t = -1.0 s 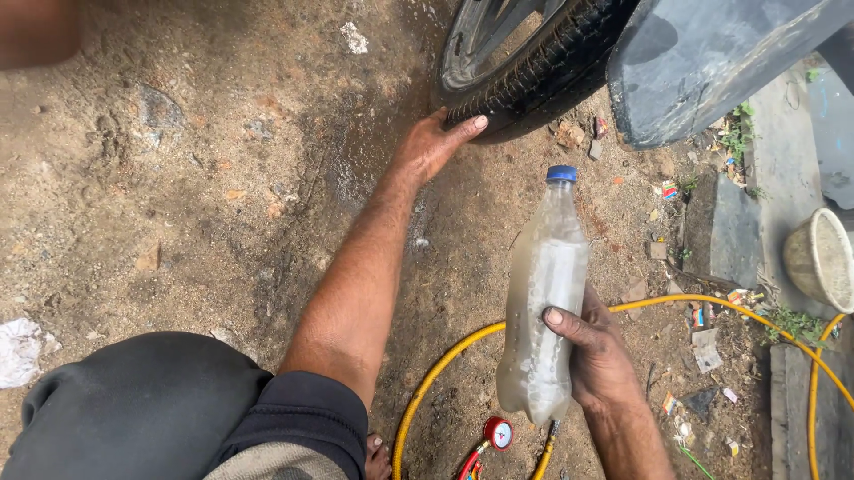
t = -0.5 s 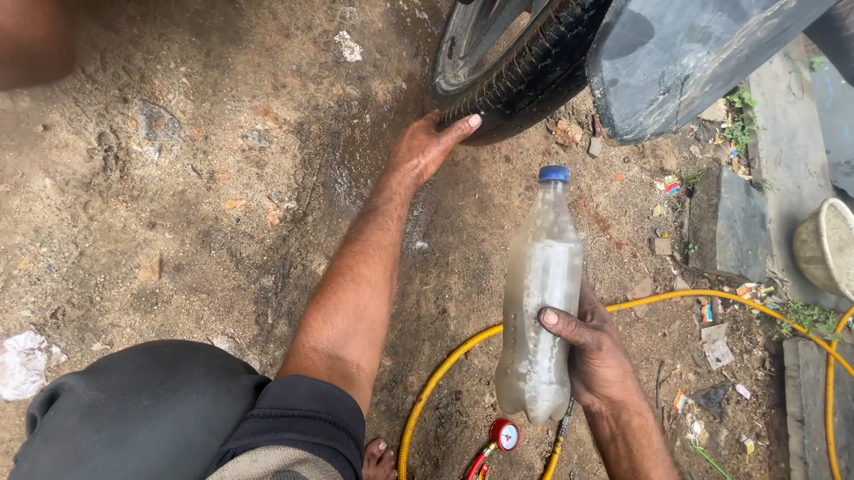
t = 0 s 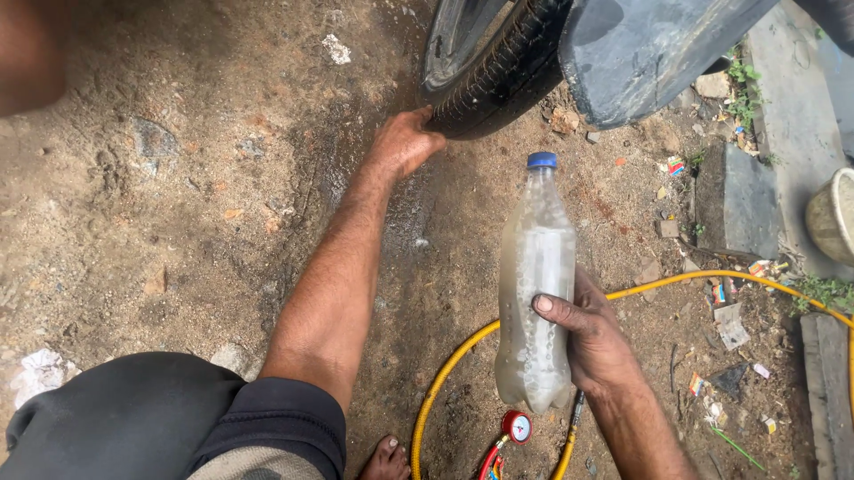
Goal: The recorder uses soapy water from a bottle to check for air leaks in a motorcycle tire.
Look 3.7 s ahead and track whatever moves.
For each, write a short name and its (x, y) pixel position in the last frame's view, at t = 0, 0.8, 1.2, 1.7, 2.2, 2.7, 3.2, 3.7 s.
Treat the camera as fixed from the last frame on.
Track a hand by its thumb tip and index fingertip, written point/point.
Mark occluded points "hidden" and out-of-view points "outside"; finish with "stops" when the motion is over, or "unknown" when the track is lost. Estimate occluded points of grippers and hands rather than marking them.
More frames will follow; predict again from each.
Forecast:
clear plastic bottle with blue cap: (536, 287) (524, 280) (531, 286) (536, 310) (536, 277) (567, 273) (617, 279) (614, 264)
motorcycle wheel with black tire: (494, 60) (500, 41) stops
left hand: (450, 143)/(427, 109) (488, 117)/(502, 22) (478, 125)/(472, 53) (481, 200)/(469, 188) (424, 147)/(422, 148) (425, 211)/(430, 192) (428, 242)/(447, 213) (472, 222)/(453, 219)
right hand: (538, 304)/(538, 256) (524, 299)/(527, 245) (531, 302)/(532, 252) (538, 320)/(537, 267) (540, 287)/(533, 244) (542, 305)/(571, 255) (588, 298)/(623, 260) (586, 280)/(622, 250)

